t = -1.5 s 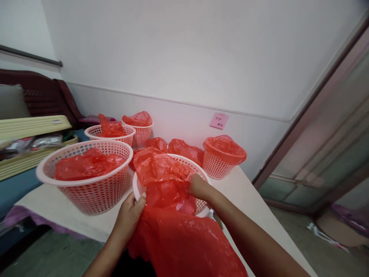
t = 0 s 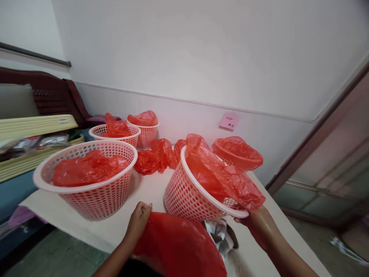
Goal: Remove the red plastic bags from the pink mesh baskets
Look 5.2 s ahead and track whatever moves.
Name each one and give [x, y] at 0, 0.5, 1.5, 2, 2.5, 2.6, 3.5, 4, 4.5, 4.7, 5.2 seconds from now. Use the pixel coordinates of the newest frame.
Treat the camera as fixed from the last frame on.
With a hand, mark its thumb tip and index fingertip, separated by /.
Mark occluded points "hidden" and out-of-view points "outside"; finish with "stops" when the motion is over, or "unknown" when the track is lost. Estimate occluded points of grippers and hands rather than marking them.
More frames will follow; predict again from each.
pink mesh basket: [199, 189] [206, 165] [254, 201] [255, 204] [264, 211] [266, 213] [263, 216] stops
red plastic bag: [219, 175] [229, 155] [277, 191] [280, 192] [280, 190] [280, 190] [282, 196] stops
red plastic bag: [179, 245] [172, 219] [171, 221] [172, 221] [172, 219] [171, 219] [172, 218] [169, 201] [194, 205] stops
striped towel: [222, 239] [222, 239] [222, 239] [222, 239] [222, 239] [222, 239] [224, 244] [234, 253] [233, 243] stops
left hand: [152, 202]/[146, 212] [146, 208]/[144, 213] [145, 208]/[144, 213] [145, 208]/[144, 213] [146, 208]/[144, 213] [146, 208]/[144, 213] [146, 208]/[144, 213] [145, 201]/[144, 206] [180, 200]/[179, 199] [168, 172]/[166, 166] [175, 166]/[170, 156]
right hand: [235, 200]/[234, 197] [233, 176]/[235, 173] [299, 223]/[298, 219] [300, 224]/[296, 225] unknown

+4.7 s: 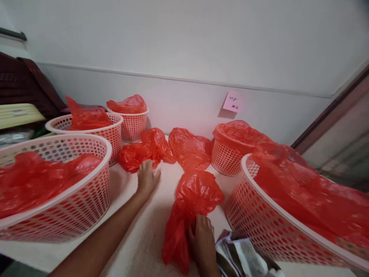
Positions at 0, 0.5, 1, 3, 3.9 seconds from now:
red plastic bag: [192, 208] [192, 203] [193, 205] [169, 190] [169, 187]
crumpled red plastic bags: [145, 151] [145, 151] [150, 152] [138, 185] [137, 187]
left hand: [159, 170]/[156, 163] [170, 160]/[163, 149] [164, 166]/[161, 164] [151, 208]/[152, 212] [151, 209]/[152, 211]
right hand: [193, 224]/[193, 221] [192, 225]/[193, 220] [192, 223]/[193, 217] [190, 171]/[193, 166] [187, 170]/[187, 175]

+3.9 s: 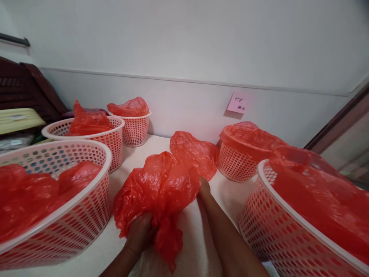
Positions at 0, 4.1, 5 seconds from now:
red plastic bag: [173, 196] [197, 226] [186, 225]
crumpled red plastic bags: [138, 196] [162, 209] [157, 211]
red plastic bag: [194, 155] [223, 221] [216, 220]
left hand: [154, 222]/[156, 224] outside/[188, 239] [178, 250]/[180, 236]
right hand: [192, 176]/[192, 182] [171, 247]/[168, 250] outside/[188, 260]

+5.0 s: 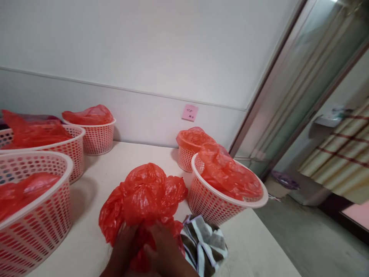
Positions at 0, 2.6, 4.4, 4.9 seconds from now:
pink mesh basket: [219, 194] [141, 140] [133, 140] [133, 140]
red plastic bag: [228, 174] [147, 121] [131, 123] [131, 123]
red plastic bag: [147, 209] hidden [143, 195] [143, 195]
crumpled red plastic bags: [122, 204] hidden [112, 196] [112, 196]
red plastic bag: [170, 200] hidden [163, 194] [163, 194]
right hand: [148, 246]/[146, 229] [149, 144]/[153, 141] [129, 149]/[129, 141] [158, 207]/[156, 191]

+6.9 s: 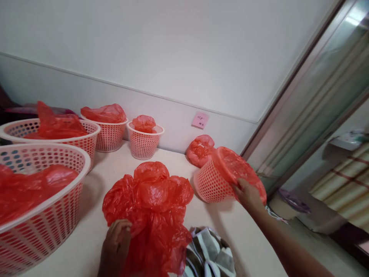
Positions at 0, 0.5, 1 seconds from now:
pink mesh basket lined with a red bag: [228, 177] [211, 203] [211, 206]
left hand: [127, 228]/[130, 225] [121, 266]/[124, 261] unknown
right hand: [232, 183]/[237, 189] [229, 242]/[223, 242] [263, 206]/[259, 203]

